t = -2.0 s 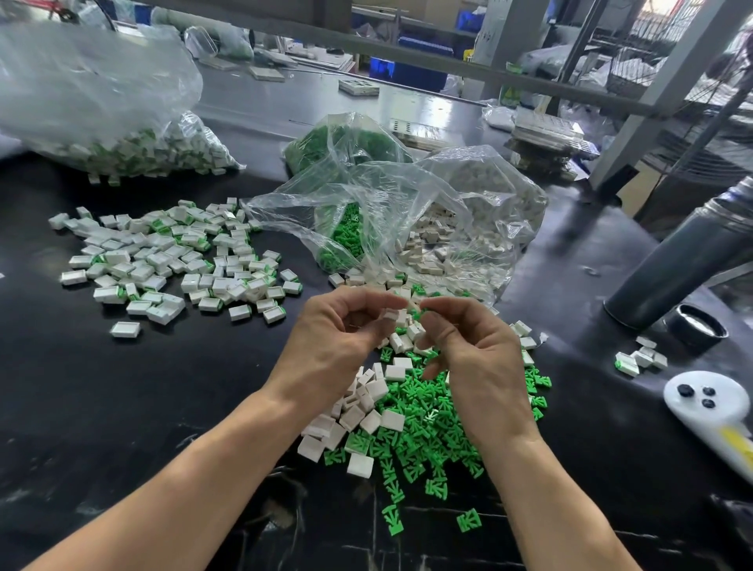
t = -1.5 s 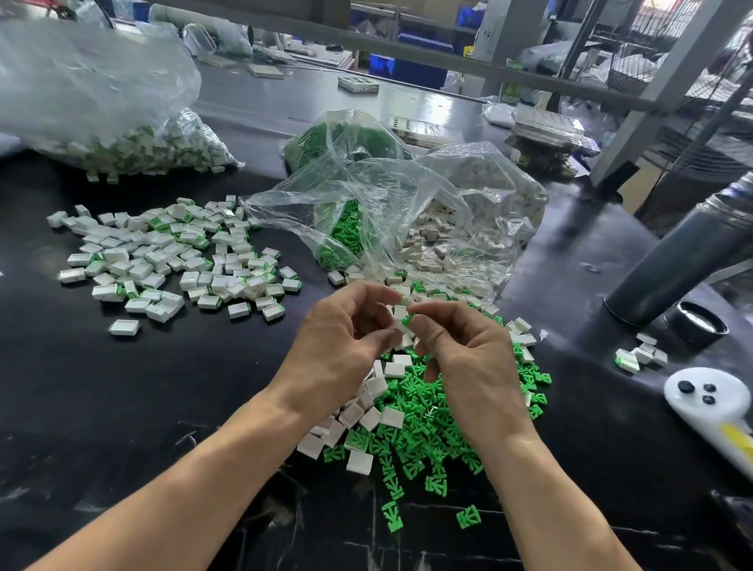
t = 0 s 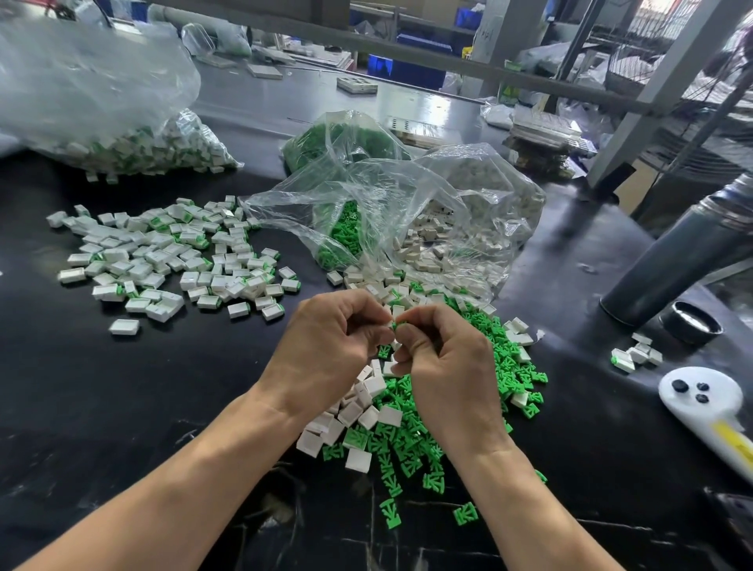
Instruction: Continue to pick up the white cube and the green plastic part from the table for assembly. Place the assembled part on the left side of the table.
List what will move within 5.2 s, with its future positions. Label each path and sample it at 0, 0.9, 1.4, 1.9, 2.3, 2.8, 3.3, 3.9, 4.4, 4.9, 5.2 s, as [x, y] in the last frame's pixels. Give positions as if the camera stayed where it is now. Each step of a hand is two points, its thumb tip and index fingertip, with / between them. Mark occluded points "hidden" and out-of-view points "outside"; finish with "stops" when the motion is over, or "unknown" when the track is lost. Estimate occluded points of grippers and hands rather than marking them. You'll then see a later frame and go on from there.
small white plastic cube: [389, 323] [391, 326] [390, 321] [389, 322] [407, 319] [414, 322] [417, 324] [405, 317] [395, 311] [395, 319] hidden
small green plastic insert: [394, 326] [398, 327] [397, 319] [395, 323] [416, 321] [424, 319] hidden hidden [401, 310] hidden hidden
left hand: [384, 334]/[394, 328] [386, 334]/[392, 328] [390, 328]/[394, 323] [385, 329]/[393, 321] [404, 322]/[410, 320] [421, 334]/[420, 315] [417, 331]/[419, 328] [410, 325]/[412, 327] [397, 313]/[396, 311] [410, 329]/[404, 318] [340, 307]/[333, 299]
right hand: [407, 331]/[396, 327] [407, 335]/[399, 330] [403, 326]/[402, 317] [402, 331]/[396, 324] [433, 285]/[388, 346] [438, 284]/[390, 348] [435, 292]/[388, 345] [431, 295]/[380, 344] [413, 294]/[403, 318] [409, 306]/[405, 317] [447, 297]/[427, 318]

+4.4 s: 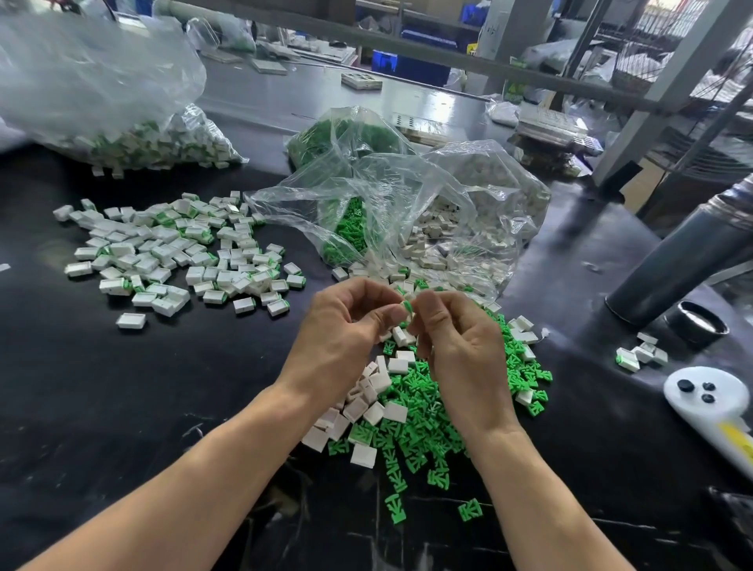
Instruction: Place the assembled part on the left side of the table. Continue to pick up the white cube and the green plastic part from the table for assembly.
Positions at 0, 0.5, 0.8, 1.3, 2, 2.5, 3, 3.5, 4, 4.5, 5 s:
small white plastic cube: hidden hidden hidden hidden hidden hidden hidden [374, 315] [394, 314] [390, 308] [395, 315]
left hand: [403, 309]/[402, 308] [415, 326]/[410, 315] [346, 303]/[338, 295] [330, 304]/[320, 309] [359, 328]/[363, 328] [379, 342]/[375, 332] [363, 332]/[374, 327] [374, 323]/[381, 304] [402, 327]/[403, 306] [391, 315]/[398, 305] [385, 327]/[406, 312]
right hand: [420, 290]/[409, 315] [415, 303]/[411, 313] [453, 295]/[432, 315] [434, 311]/[437, 317] [412, 343]/[408, 335] [414, 341]/[409, 330] [422, 329]/[428, 329] [423, 321]/[422, 306] [402, 320]/[406, 311] [412, 315]/[410, 311] [414, 312]/[415, 312]

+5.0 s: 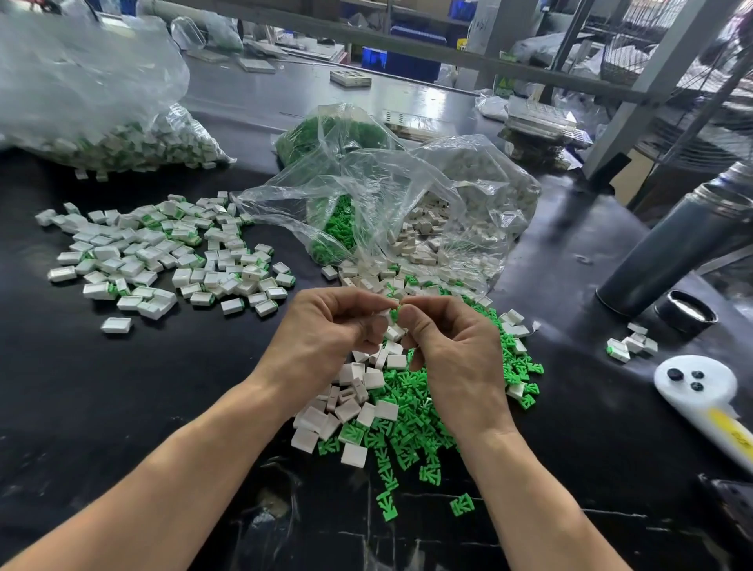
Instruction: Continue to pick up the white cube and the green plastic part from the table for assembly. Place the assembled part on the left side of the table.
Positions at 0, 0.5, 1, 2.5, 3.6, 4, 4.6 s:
small white plastic cube: [384, 312] [384, 315] [383, 318] [408, 321] [387, 309] [386, 314] hidden
left hand: [374, 324]/[394, 309] [378, 325]/[390, 309] [371, 327]/[386, 315] [418, 325]/[414, 319] [392, 315]/[389, 301] [402, 323]/[393, 313] [282, 285]/[274, 273]
right hand: [402, 308]/[403, 309] [397, 315]/[393, 317] [393, 319]/[391, 322] [428, 287]/[380, 328] [396, 306]/[397, 310] [400, 305]/[397, 317] [435, 295]/[428, 338]

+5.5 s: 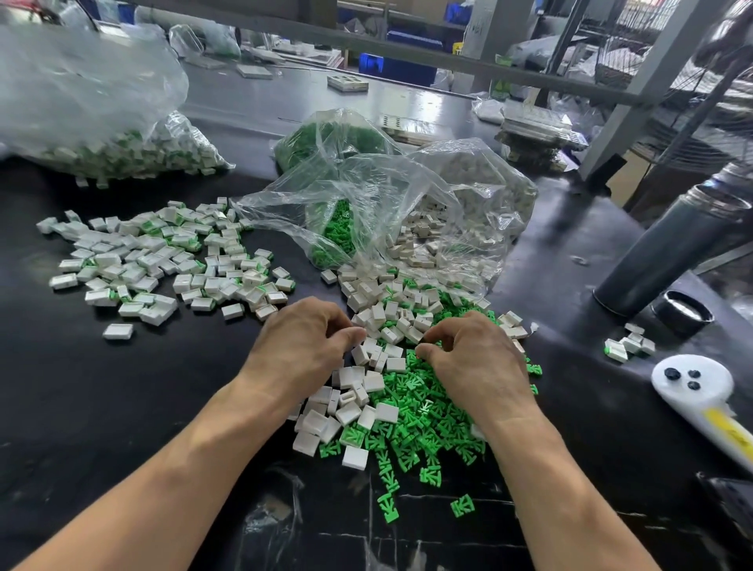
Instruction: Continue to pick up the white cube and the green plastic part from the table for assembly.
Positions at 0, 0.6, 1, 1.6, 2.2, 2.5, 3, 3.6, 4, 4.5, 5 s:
small white plastic cube: hidden hidden [373, 330] [386, 308] [386, 318] [386, 317] [387, 317] [389, 319] [387, 325] stops
left hand: [366, 325]/[352, 334] [369, 333]/[355, 344] [378, 331]/[370, 333] [385, 309]/[384, 295] [396, 328]/[391, 280] [392, 326]/[395, 289] [393, 324]/[391, 316] [389, 331]/[389, 322] [382, 335]/[390, 328] [376, 335]/[389, 331] [370, 332]/[384, 329]
right hand: [413, 339]/[422, 338] [416, 328]/[426, 329] [412, 322]/[418, 321] [404, 317]/[407, 306] [402, 316]/[405, 309] [398, 320]/[402, 311] [401, 322]/[401, 315] [401, 324]/[400, 319] [399, 330]/[394, 326] stops

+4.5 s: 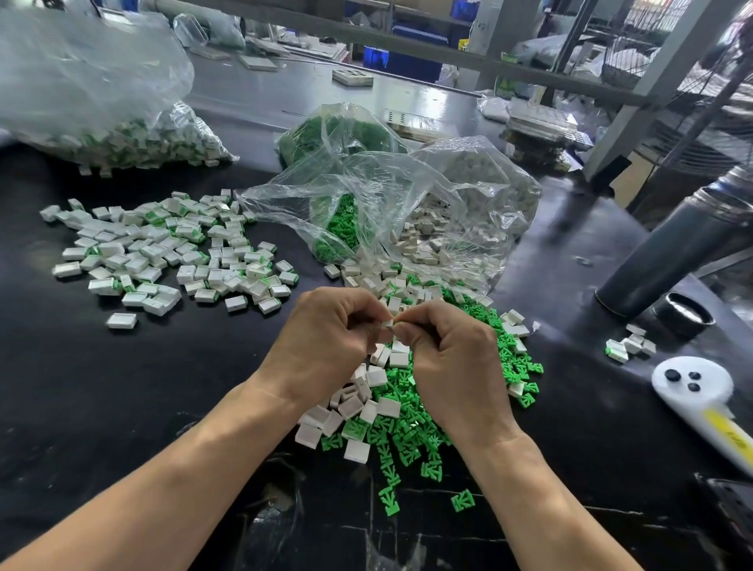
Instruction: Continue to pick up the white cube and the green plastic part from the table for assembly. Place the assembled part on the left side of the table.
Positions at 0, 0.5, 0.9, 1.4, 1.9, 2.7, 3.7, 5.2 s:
small white plastic cube: [388, 324] [389, 319] [390, 314] [394, 317] [392, 305] [414, 320] [391, 313] hidden
left hand: [380, 330]/[393, 326] [374, 327]/[388, 324] [384, 322]/[390, 317] [385, 324]/[395, 316] [395, 316]/[395, 308] [422, 325]/[421, 317] [407, 322]/[398, 304] [376, 323]/[385, 300]
right hand: [401, 326]/[396, 325] [400, 326]/[395, 326] [400, 321]/[397, 316] [401, 323]/[400, 322] [425, 296]/[405, 303] [435, 291]/[386, 310] [406, 309]/[402, 308] [422, 323]/[422, 328]

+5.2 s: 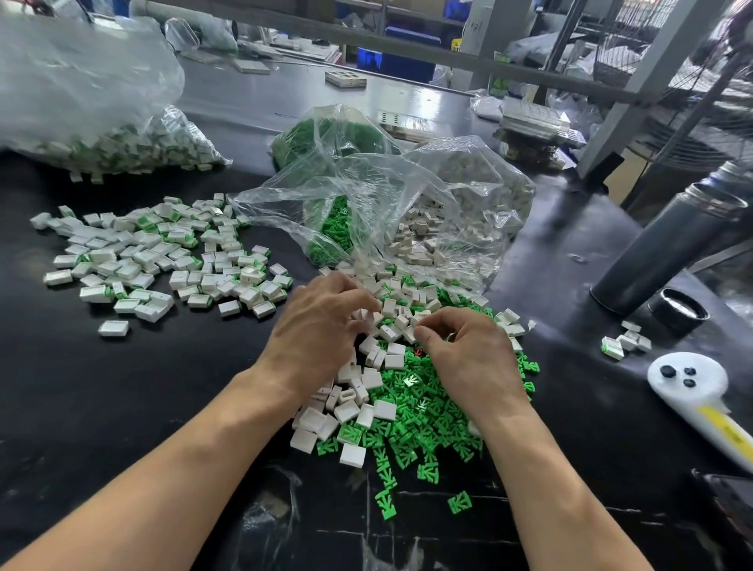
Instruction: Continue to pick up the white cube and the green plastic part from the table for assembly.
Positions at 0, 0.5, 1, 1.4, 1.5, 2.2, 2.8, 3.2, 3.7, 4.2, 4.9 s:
small white plastic cube: hidden [369, 309] [380, 308] [385, 319] [385, 321] [386, 323] [388, 321] [392, 314] [389, 310] [388, 318] [384, 322]
left hand: [371, 325]/[379, 302] [377, 315]/[368, 307] [384, 322]/[388, 299] [401, 336]/[383, 319] [401, 337]/[385, 321] [404, 340]/[388, 327] [402, 332]/[396, 318] [396, 318]/[401, 309] [395, 323]/[391, 310] [382, 327]/[387, 319] [377, 328]/[383, 324]
right hand: [416, 324]/[417, 329] [401, 351]/[411, 355] [409, 318]/[405, 312] [405, 313]/[403, 310] [402, 314]/[402, 311] [393, 317]/[398, 310] [403, 314]/[401, 318] [407, 314]/[406, 308] [406, 315]/[406, 311] [402, 321]/[398, 320] [397, 326]/[391, 327]

